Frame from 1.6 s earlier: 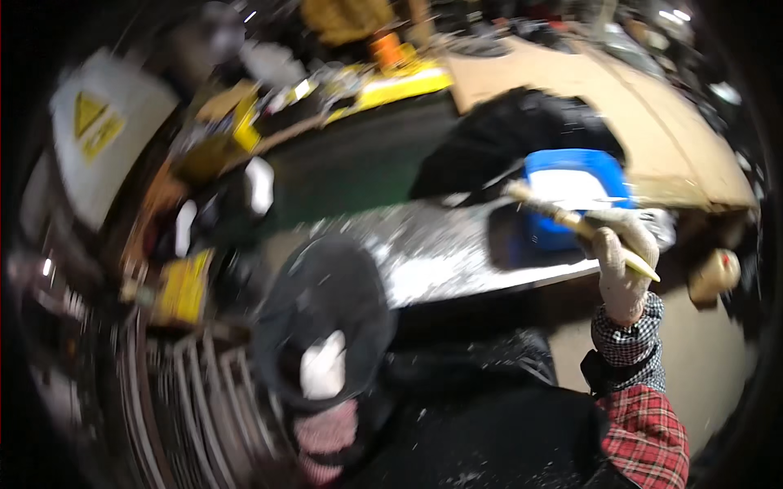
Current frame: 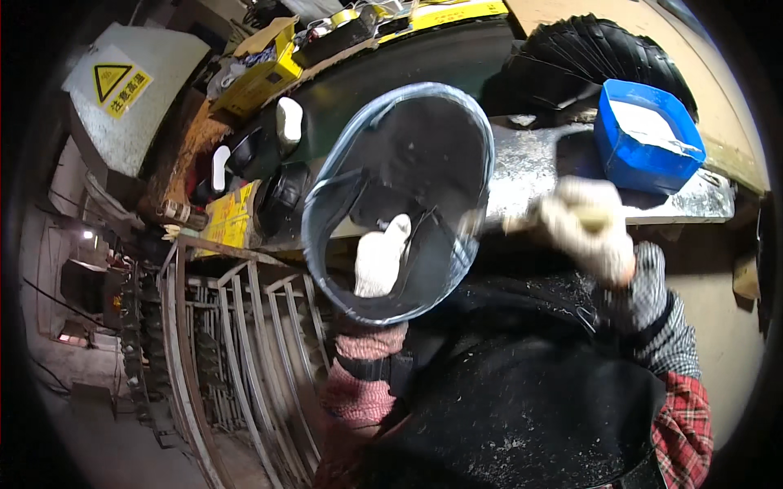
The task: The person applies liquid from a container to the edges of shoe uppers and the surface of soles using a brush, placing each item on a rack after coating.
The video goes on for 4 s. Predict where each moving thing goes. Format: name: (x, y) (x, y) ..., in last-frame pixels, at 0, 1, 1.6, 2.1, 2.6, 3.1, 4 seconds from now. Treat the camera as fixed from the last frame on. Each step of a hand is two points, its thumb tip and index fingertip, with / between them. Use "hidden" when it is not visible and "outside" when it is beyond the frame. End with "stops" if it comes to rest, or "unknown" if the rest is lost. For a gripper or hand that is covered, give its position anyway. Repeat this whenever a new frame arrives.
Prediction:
wooden-handled glue brush: (520, 222) (522, 212) (467, 269) (448, 294) (621, 85) (692, 140) (469, 155)
black shoe upper: (401, 196) (361, 144) (295, 121) stops
shoe last with white sole: hidden hidden hidden outside (354, 232) (430, 230) (431, 244)
left hand: (419, 231)/(415, 221) (386, 171)/(383, 155) (339, 450)/(332, 445) (336, 488)/(341, 484) (336, 283)/(387, 244) (396, 266)/(443, 260) (396, 274)/(440, 271)
right hand: (550, 211)/(549, 211) (548, 228)/(542, 213) (487, 266)/(488, 259) (457, 286)/(463, 277) (658, 121)/(645, 103) (695, 125)/(692, 130) (464, 158)/(462, 156)

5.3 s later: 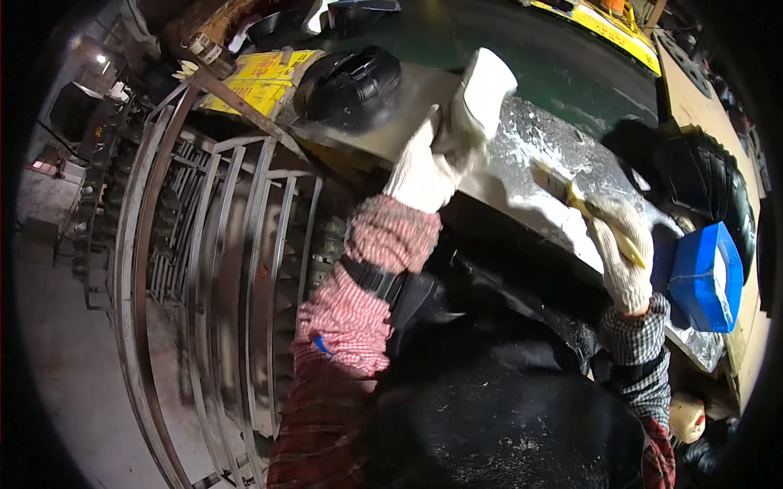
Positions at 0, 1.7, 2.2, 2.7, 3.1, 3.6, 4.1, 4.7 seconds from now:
wooden-handled glue brush: (582, 205) hidden hidden (692, 266) (586, 166) (538, 186) (645, 274) (606, 328)
black shoe upper: (350, 88) (508, 84) (460, 101) (498, 167) (475, 211) (549, 184) (560, 172) (575, 214)
shoe last with white sole: (480, 104) hidden hidden outside stops
left hand: (435, 121)/(457, 123) (495, 111)/(505, 91) (460, 133)/(470, 117) (487, 186)/(491, 164) (458, 231)/(464, 221) (504, 245)/(511, 235) (504, 179)/(505, 192) (499, 229)/(501, 222)
right hand: (591, 227)/(591, 208) (734, 330)/(739, 323) unknown

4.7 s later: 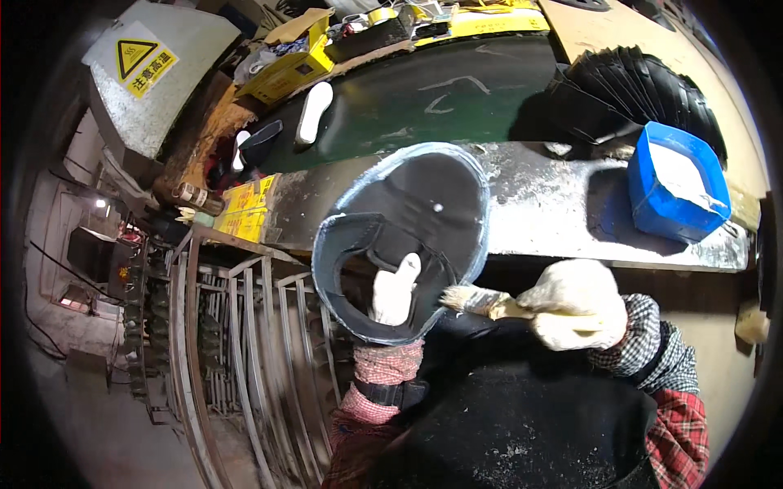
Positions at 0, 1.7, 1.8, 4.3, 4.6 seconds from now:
wooden-handled glue brush: (508, 307) (428, 326) (435, 322) (436, 342) (447, 339)
black shoe upper: (404, 241) (285, 158) stops
left hand: (414, 269)/(421, 262) outside outside (394, 296)/(431, 285) (388, 301)/(431, 293)
right hand: (531, 326)/(518, 302) (443, 336)/(447, 312) (447, 334)/(449, 313) (460, 343)/(453, 326) (483, 325)/(474, 320)

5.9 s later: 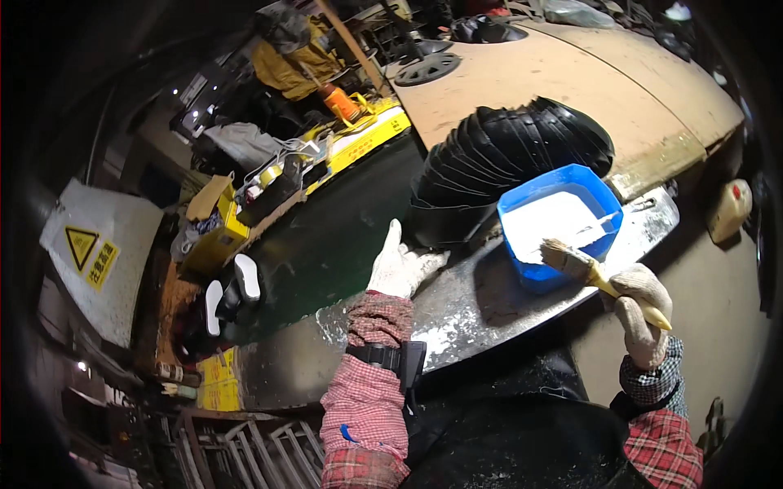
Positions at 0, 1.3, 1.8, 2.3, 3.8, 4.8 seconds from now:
wooden-handled glue brush: (596, 276) (328, 385) (287, 478) (462, 286) (419, 380) (425, 405)
left hand: (395, 227)/(417, 237) (281, 340)/(299, 337) (326, 311)/(349, 303) (290, 328)/(309, 313) (265, 340)/(284, 329) (253, 353)/(270, 343)
right hand: (618, 307)/(616, 285) (328, 450)/(318, 450) outside (435, 317)/(437, 299) (393, 408)/(397, 392) outside/(424, 475)

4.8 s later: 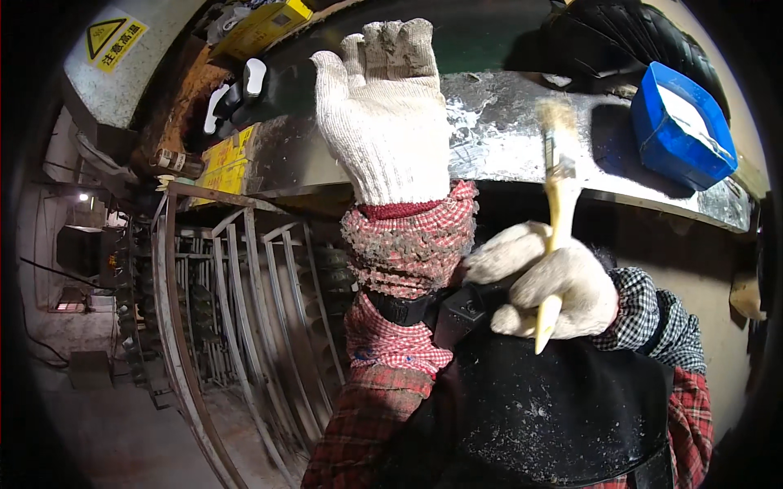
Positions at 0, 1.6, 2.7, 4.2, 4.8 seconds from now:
wooden-handled glue brush: (562, 196) (535, 169) (493, 273) (473, 276) (567, 205)
left hand: (314, 56)/(351, 43) (356, 80)/(392, 66) (149, 183)/(165, 83) (138, 180)/(198, 42) unknown
right hand: (515, 334)/(505, 313) (489, 286)/(499, 276) (470, 307)/(471, 287) (447, 260)/(445, 260) (523, 332)/(525, 328)

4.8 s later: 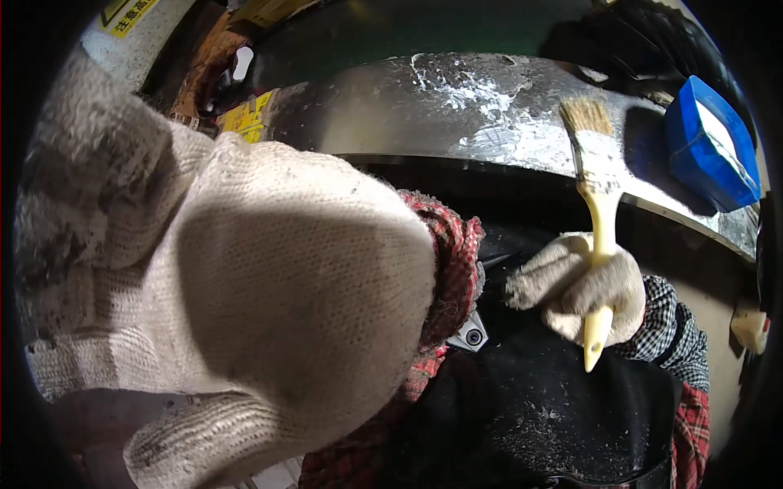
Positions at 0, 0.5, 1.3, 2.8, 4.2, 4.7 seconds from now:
wooden-handled glue brush: (601, 202) (565, 210) (572, 246) (615, 337) (592, 263) (588, 387)
right hand: (542, 328)/(544, 323) (527, 353)/(522, 340) (497, 362)/(474, 340) (515, 400)/(489, 365) (510, 396)/(500, 370) (492, 448)/(476, 435)

